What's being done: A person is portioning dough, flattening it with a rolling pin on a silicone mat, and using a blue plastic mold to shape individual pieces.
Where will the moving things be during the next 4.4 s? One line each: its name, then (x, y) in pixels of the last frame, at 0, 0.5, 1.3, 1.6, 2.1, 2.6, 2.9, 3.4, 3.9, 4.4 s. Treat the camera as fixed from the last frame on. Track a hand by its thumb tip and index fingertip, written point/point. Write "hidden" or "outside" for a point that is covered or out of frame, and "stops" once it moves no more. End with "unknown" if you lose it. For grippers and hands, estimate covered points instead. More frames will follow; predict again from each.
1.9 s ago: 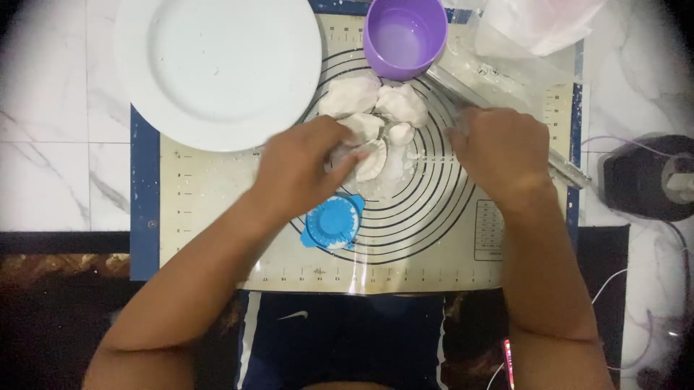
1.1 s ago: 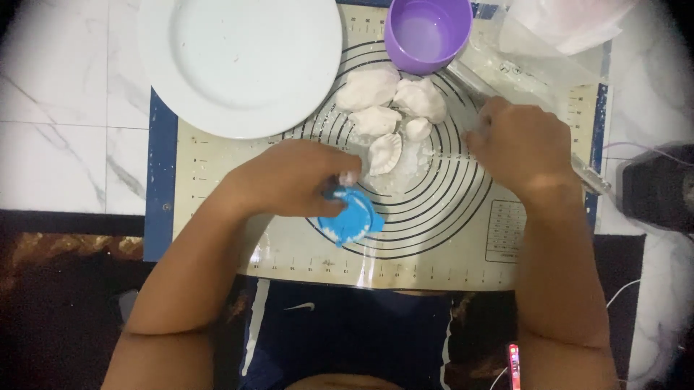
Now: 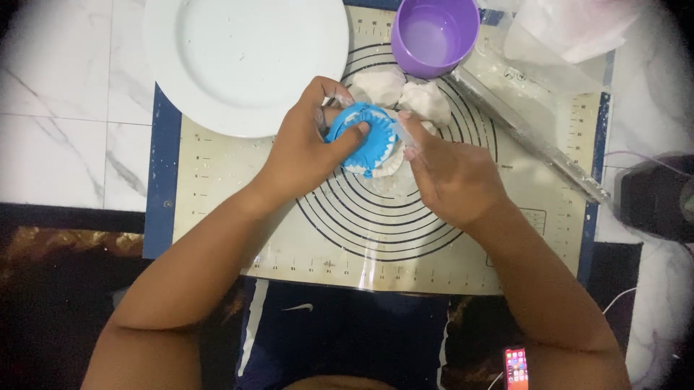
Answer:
blue plastic dumpling mold: (361, 138) (373, 144) (369, 150) (368, 145) (368, 140) (363, 136) (365, 136) (362, 137) (362, 135) (362, 131)
clear plastic knife: (407, 139) (411, 155) (403, 156) (414, 156) (410, 158) (408, 158) (411, 158) (413, 159) (411, 158) (410, 152)
left hand: (365, 127)/(350, 103) (373, 137)/(355, 114) (372, 144)/(357, 118) (371, 139)/(356, 114) (375, 146)/(356, 118) (371, 142)/(351, 117) stops
right hand: (407, 155)/(407, 117) (412, 150)/(408, 112) (406, 158)/(388, 131) (409, 150)/(404, 122) (409, 148)/(400, 116) (406, 153)/(401, 120) (406, 155)/(402, 120) (411, 162)/(399, 124) (404, 157)/(400, 123) (404, 151)/(398, 117)

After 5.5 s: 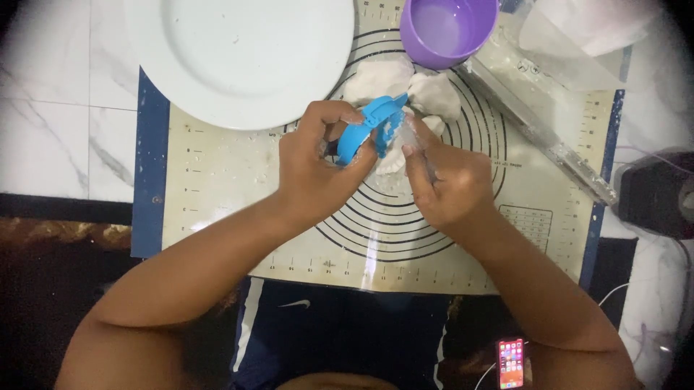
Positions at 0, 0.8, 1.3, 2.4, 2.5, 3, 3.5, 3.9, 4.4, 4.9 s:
blue plastic dumpling mold: (371, 127) (370, 125) (370, 119) (366, 109) (365, 110) (377, 123) (370, 113) (370, 114) (380, 134) (375, 124)
clear plastic knife: (419, 151) (421, 150) (419, 149) (423, 144) (428, 142) (418, 156) (414, 167) (415, 164) (433, 140) (431, 143)
left hand: (371, 140)/(353, 114) (368, 136)/(349, 114) (367, 129)/(348, 107) (361, 115)/(340, 97) (360, 116)/(338, 94) (374, 132)/(359, 107) (364, 119)/(344, 98) (362, 116)/(345, 86) (384, 143)/(382, 129) (384, 130)/(381, 126)
right hand: (408, 150)/(411, 115) (408, 153)/(408, 117) (403, 149)/(401, 113) (412, 152)/(401, 119) (422, 149)/(409, 106) (409, 151)/(411, 138) (405, 163)/(402, 140) (407, 161)/(404, 141) (426, 138)/(431, 124) (423, 143)/(433, 126)

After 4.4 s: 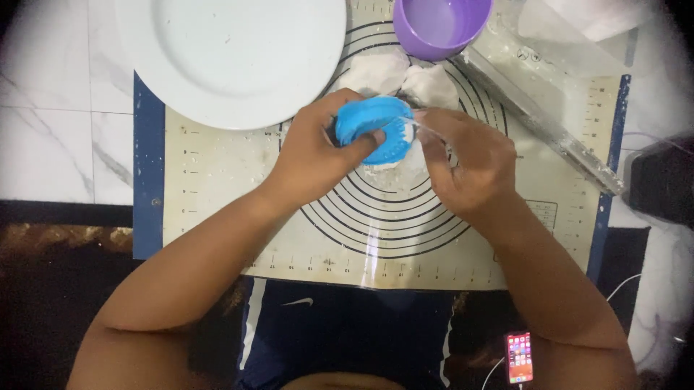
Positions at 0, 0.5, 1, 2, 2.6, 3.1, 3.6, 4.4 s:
blue plastic dumpling mold: (374, 129) (369, 118) (371, 126) (375, 132) (373, 131) (373, 132) (372, 128) (373, 110)
clear plastic knife: (428, 133) (427, 137) (422, 139) (418, 151) (417, 145) (420, 149) (420, 152) (440, 221)
left hand: (379, 138)/(376, 124) (378, 124)/(375, 121) (380, 133)/(386, 109) (381, 143)/(384, 109) (376, 143)/(383, 104) (376, 146)/(385, 111) (385, 136)/(386, 115) (379, 124)/(371, 106)
right hand: (422, 131)/(425, 117) (419, 136)/(429, 118) (416, 134)/(421, 124) (417, 142)/(419, 137) (418, 134)/(421, 129) (415, 140)/(420, 136) (401, 143)/(410, 136) (391, 157)/(385, 157)

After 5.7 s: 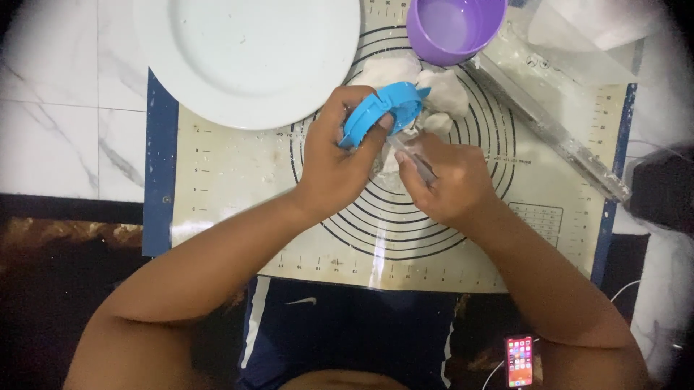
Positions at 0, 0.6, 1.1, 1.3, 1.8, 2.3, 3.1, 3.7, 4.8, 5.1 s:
blue plastic dumpling mold: (382, 112) (353, 89) (297, 205) (287, 211) (289, 196) stops
clear plastic knife: (414, 160) (441, 150) (480, 149) hidden hidden hidden hidden hidden hidden hidden
small white dough ball: (437, 124) (437, 124) (437, 124) (437, 124) (434, 130) (409, 159) (392, 166) (358, 154) (370, 163) (373, 174)
left hand: (387, 118)/(379, 103) (362, 87)/(347, 71) (320, 213)/(334, 190) (316, 213)/(325, 184) (331, 88)/(335, 85) (346, 80)/(344, 78) (346, 83)/(347, 80) (348, 81)/(348, 77) (349, 77)/(347, 73) (348, 75)/(346, 71)
right hand: (402, 158)/(404, 147) (423, 141)/(435, 146) (483, 151)/(492, 146) (468, 138)/(485, 114) (447, 140)/(445, 120) (408, 175)/(409, 150) (391, 180)/(393, 147) (363, 164)/(359, 143) (371, 157)/(378, 142) (367, 178)/(373, 163)

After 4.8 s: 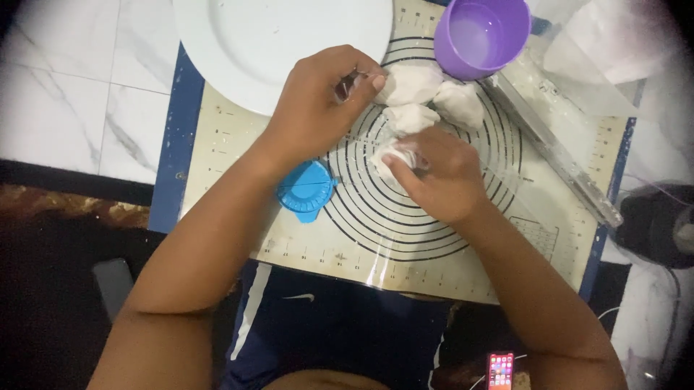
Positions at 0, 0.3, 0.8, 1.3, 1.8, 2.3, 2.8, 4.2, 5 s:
small white dough ball: (393, 161) (392, 173) (380, 162) (448, 162) (464, 155) (451, 147) (461, 156) (462, 148) (477, 134)
left hand: (381, 78)/(379, 74) (380, 76)/(378, 72) (377, 73)/(375, 72) (365, 57)/(362, 62) (400, 69)/(388, 73) (413, 60)/(411, 59) (418, 65)/(416, 63) stops
right hand: (388, 157)/(396, 144) (381, 177)/(389, 164) (376, 167)/(386, 151) (459, 129)/(453, 123) (494, 101)/(466, 148) (451, 141)/(447, 105) (448, 134)/(448, 117) (479, 148)/(470, 128) (505, 107)/(471, 125)

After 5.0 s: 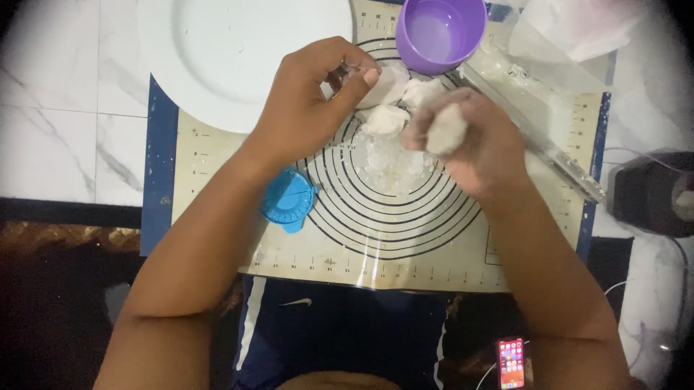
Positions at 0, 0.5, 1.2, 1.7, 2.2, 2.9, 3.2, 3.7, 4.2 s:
small white dough ball: (446, 130) (451, 161) (457, 158) (446, 151) (430, 151) (437, 144) (444, 171) (444, 161) (395, 139)
left hand: (372, 74)/(372, 72) (372, 75)/(371, 70) (371, 75)/(370, 71) (371, 75)/(370, 70) (372, 73)/(371, 69) (371, 74)/(371, 71) (373, 74)/(370, 69) (379, 93)/(381, 82) (415, 160)/(431, 110)
right hand: (465, 102)/(437, 123) (461, 103)/(455, 154) (478, 100)/(460, 165) (457, 96)/(442, 144) (445, 101)/(445, 157) (438, 115)/(422, 128) (449, 112)/(448, 167) (458, 103)/(448, 153) (495, 99)/(402, 101)

